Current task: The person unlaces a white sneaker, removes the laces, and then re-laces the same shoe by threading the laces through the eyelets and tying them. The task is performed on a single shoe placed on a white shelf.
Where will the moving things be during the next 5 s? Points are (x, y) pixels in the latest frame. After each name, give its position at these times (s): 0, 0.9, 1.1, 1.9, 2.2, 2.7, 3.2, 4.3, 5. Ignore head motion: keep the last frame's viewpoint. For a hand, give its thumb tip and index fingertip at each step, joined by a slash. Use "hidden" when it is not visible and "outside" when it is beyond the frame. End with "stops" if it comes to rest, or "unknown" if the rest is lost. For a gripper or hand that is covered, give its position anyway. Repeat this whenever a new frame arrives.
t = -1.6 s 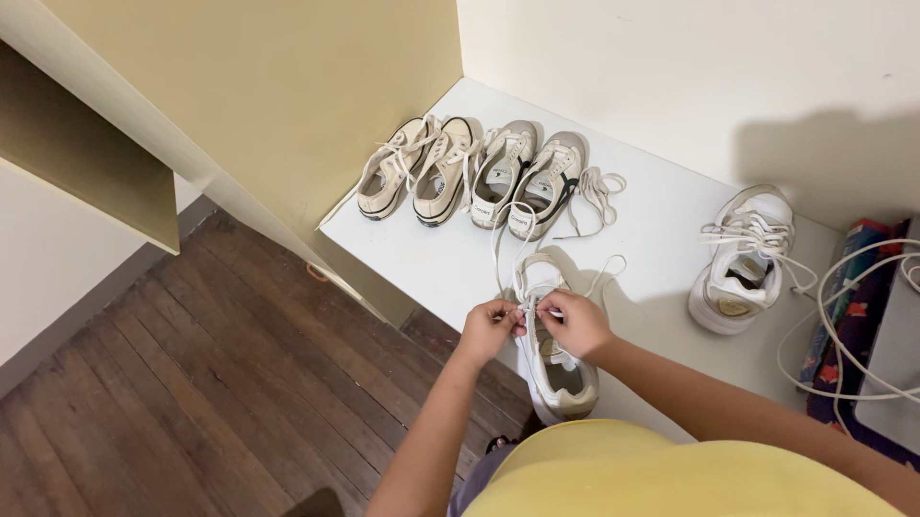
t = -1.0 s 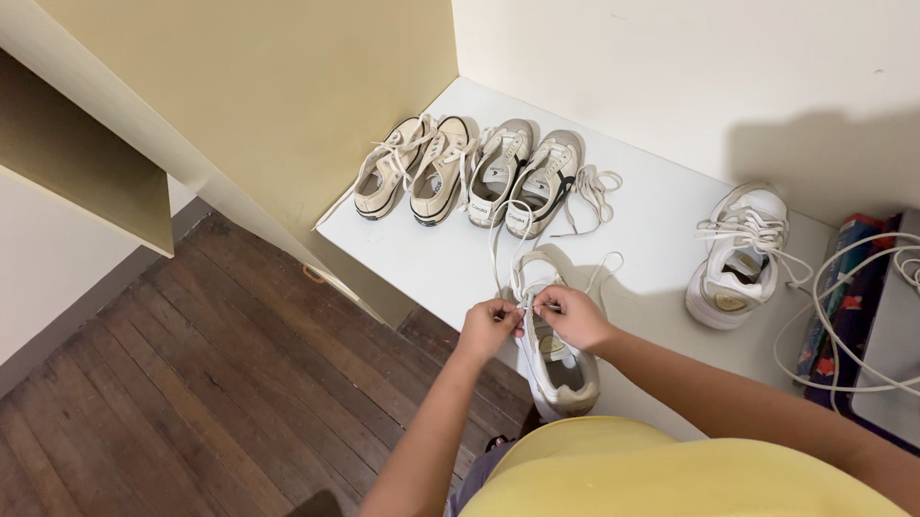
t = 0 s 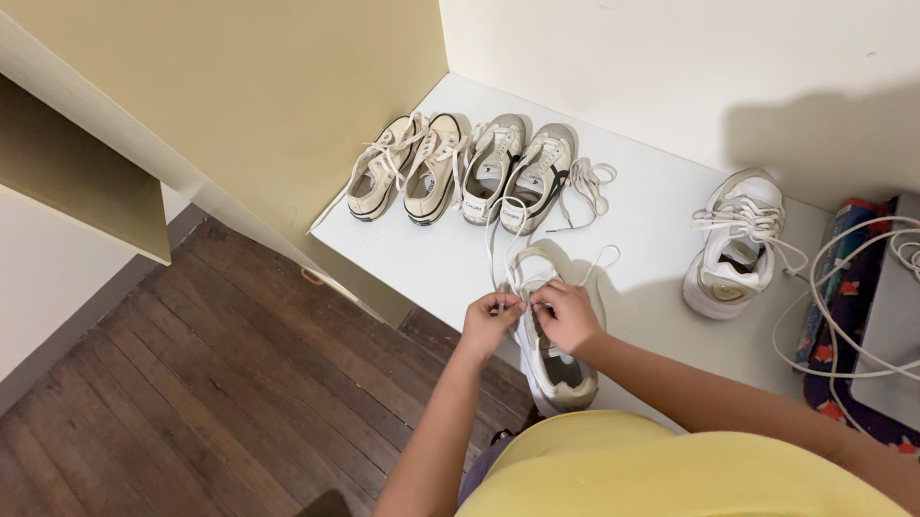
white sneaker: (553, 336) (546, 347) (548, 348) (543, 348) (545, 347) (548, 349) (543, 347) (539, 337) (535, 340)
white shoelace: (523, 296) (520, 304) (525, 303) (473, 312) (515, 300) (535, 304) (524, 298) (475, 302) (517, 297)
left hand: (522, 307)/(519, 306) (504, 313)/(501, 308) (511, 308)/(505, 307) (334, 300)/(333, 296) (470, 337)/(463, 329) (506, 311)/(510, 305) (501, 310)/(505, 314) (370, 287)/(377, 293) (494, 300)/(492, 300)
right hand: (536, 308)/(535, 305) (523, 336)/(551, 299) (519, 356)/(550, 315) (530, 346)/(561, 307) (542, 320)/(571, 312) (583, 314)/(583, 311) (538, 312)/(561, 269) (563, 312)/(574, 291) (549, 314)/(564, 292)

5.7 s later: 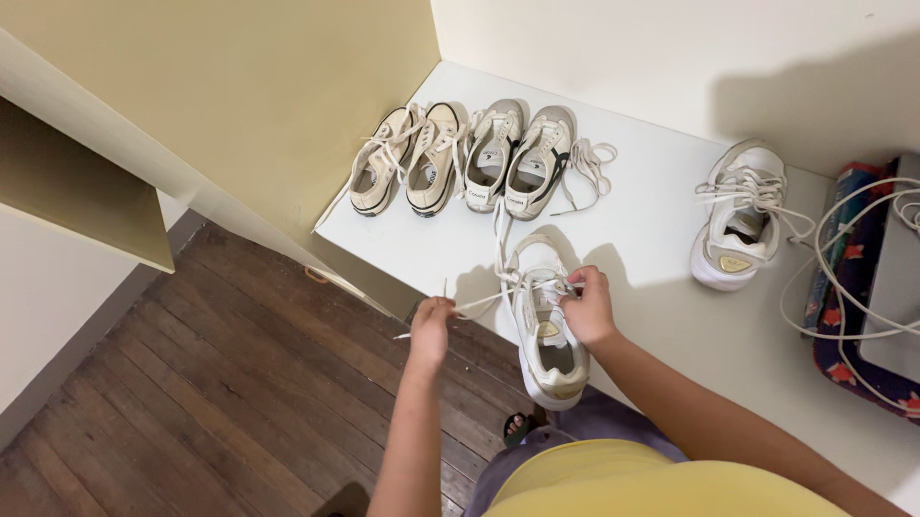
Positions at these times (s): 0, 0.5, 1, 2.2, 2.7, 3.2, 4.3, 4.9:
white shoelace: (509, 287) (522, 285) (483, 280) (473, 280) (495, 281) (514, 294) (543, 288) (547, 287)
left hand: (448, 303)/(455, 302) (506, 289)/(504, 270) (379, 234)/(394, 246) (392, 250)/(418, 233) (415, 281)/(418, 293) (540, 308)/(541, 299) (548, 305)/(542, 275) (543, 301)/(541, 270)
right hand: (562, 298)/(572, 279) (556, 300)/(562, 282) (558, 295)/(559, 281) (516, 295)/(509, 306) (573, 246)/(579, 283) (554, 316)/(577, 328) (563, 291)/(561, 286) (567, 287)/(565, 290)

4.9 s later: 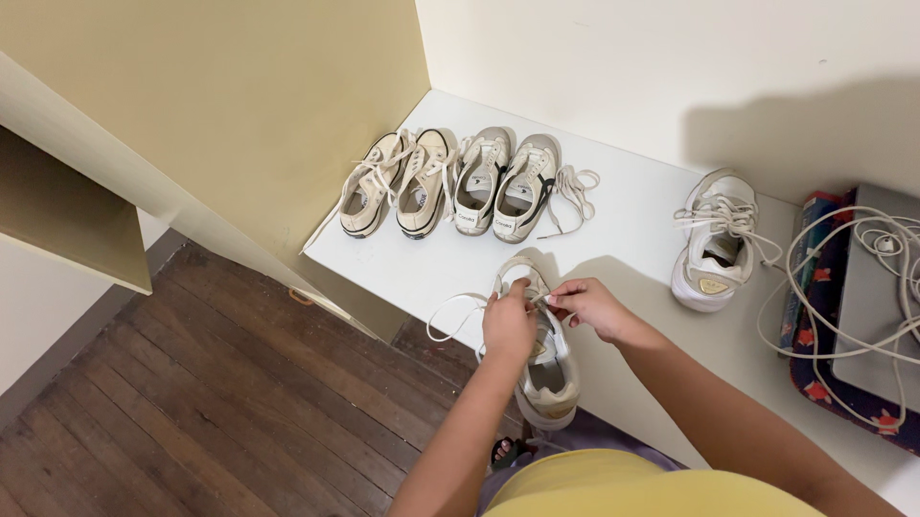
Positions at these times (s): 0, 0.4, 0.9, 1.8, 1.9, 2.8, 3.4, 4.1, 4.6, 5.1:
left hand: (530, 313)/(528, 283) (535, 308)/(532, 304) (536, 315)/(539, 310) (533, 311)/(530, 305) (531, 312)/(530, 307) (539, 314)/(532, 308) (533, 313)/(530, 313) (529, 315)/(532, 317) (530, 310)/(521, 275) (530, 310)/(519, 290)
right hand: (552, 300)/(551, 303) (549, 301)/(547, 304) (561, 315)/(561, 302) (563, 308)/(577, 300) (564, 308)/(576, 299) (551, 294)/(548, 303) stops

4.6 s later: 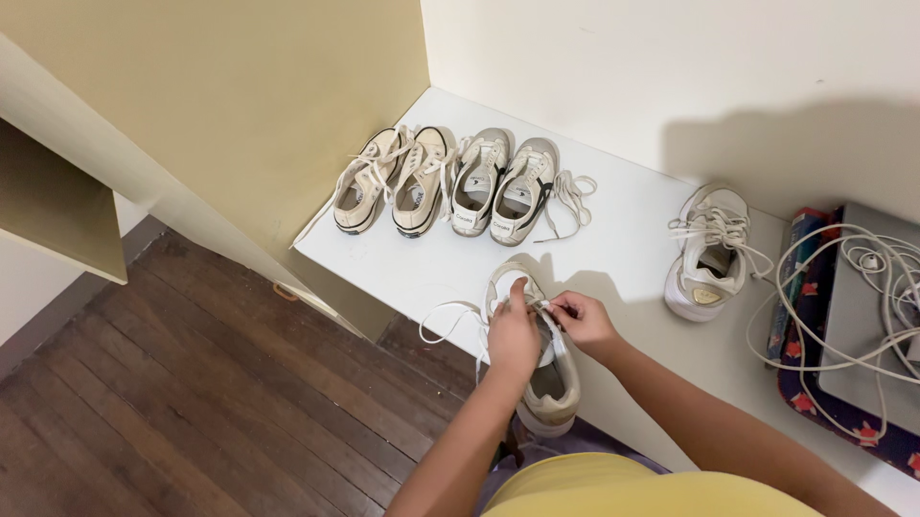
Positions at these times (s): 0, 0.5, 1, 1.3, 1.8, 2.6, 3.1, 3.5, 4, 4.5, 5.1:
white shoelace: (533, 303) (533, 301) (537, 304) (533, 304) (530, 312) (522, 315) (540, 301) (539, 302) (520, 309) (558, 291) (528, 306)
left hand: (529, 312)/(522, 277) (529, 312)/(519, 292) (536, 312)/(531, 306) (536, 318)/(528, 302) (532, 336)/(496, 303) (534, 336)/(477, 294) (527, 332)/(475, 298) (525, 326)/(465, 300) (520, 328)/(464, 310) (520, 330)/(475, 309) (489, 324)/(489, 326)
right hand: (551, 308)/(548, 311) (549, 313)/(547, 308) (554, 303)/(551, 317) (544, 305)/(547, 308) (571, 286)/(569, 290) (553, 318)/(535, 301) (596, 260)/(589, 254) (608, 288)/(617, 263) (548, 301)/(544, 298) (642, 247)/(638, 243) (556, 305)/(553, 305)

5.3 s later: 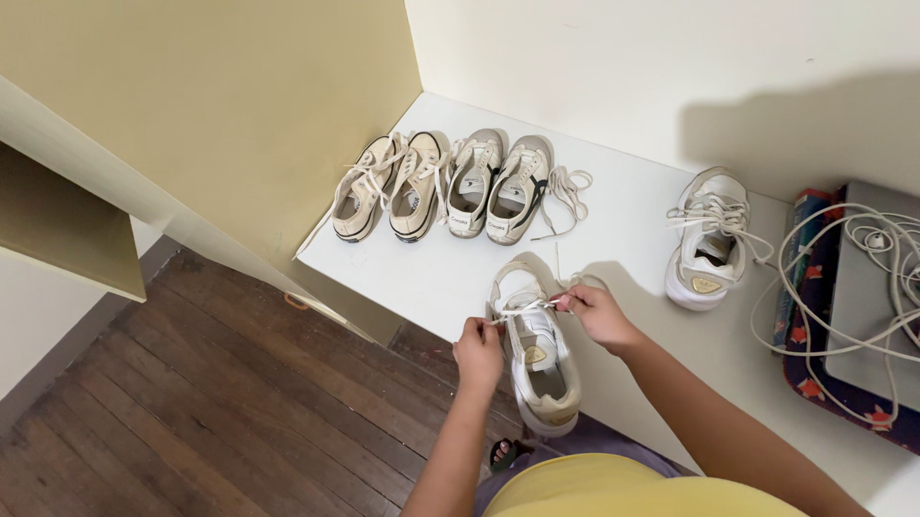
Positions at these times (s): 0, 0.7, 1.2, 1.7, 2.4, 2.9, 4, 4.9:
white shoelace: (529, 307) (532, 307) (530, 308) (532, 311) (574, 285) (573, 272) (517, 303) (503, 305)
left hand: (488, 323)/(488, 325) (503, 328)/(502, 321) (506, 321)/(506, 327) (502, 323)/(501, 326) (535, 296)/(537, 295) (473, 305)/(475, 304) (511, 330)/(502, 324) (502, 322)/(506, 329)
right hand: (564, 299)/(555, 304) (553, 310)/(552, 301) (550, 310)/(565, 317) (562, 316)/(571, 316) (664, 277)/(652, 266) (723, 250)/(712, 251) (545, 306)/(535, 305) (523, 329)/(518, 312)

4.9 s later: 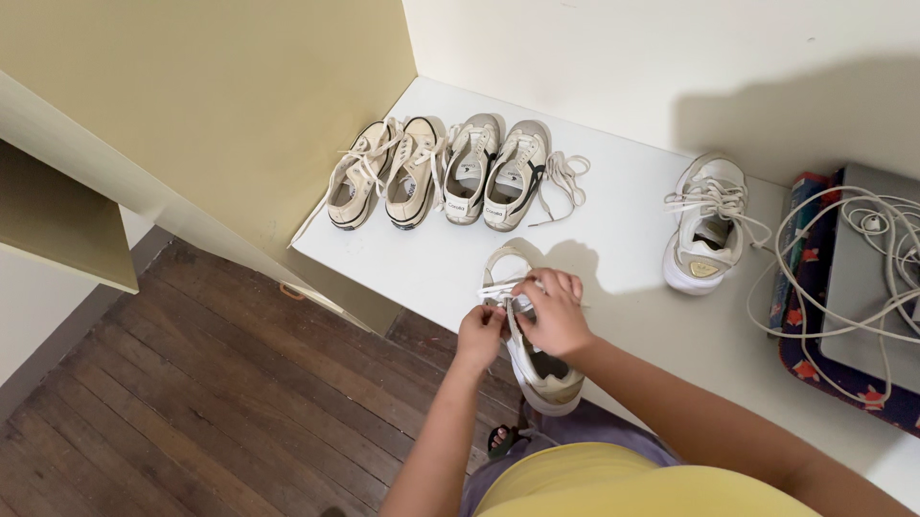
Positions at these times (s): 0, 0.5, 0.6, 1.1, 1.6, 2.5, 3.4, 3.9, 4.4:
white shoelace: (502, 292) (483, 316) (494, 313) (512, 291) (507, 303) (501, 316) (513, 296) (510, 280) (493, 286)
left hand: (501, 309)/(505, 316) (352, 321)/(355, 317) (416, 309)/(410, 307) (502, 320)/(500, 321) (465, 321)/(469, 328) (456, 367)/(451, 375) (491, 297)/(489, 296) (495, 241)/(521, 218) (384, 278)/(396, 269)
right hand: (522, 315)/(517, 298) (541, 305)/(555, 266) (539, 305)/(554, 267) (540, 299)/(554, 268) (544, 294)/(554, 270) (557, 289)/(552, 280) (542, 298)/(541, 284) (521, 294)/(504, 286) (587, 252)/(588, 271)

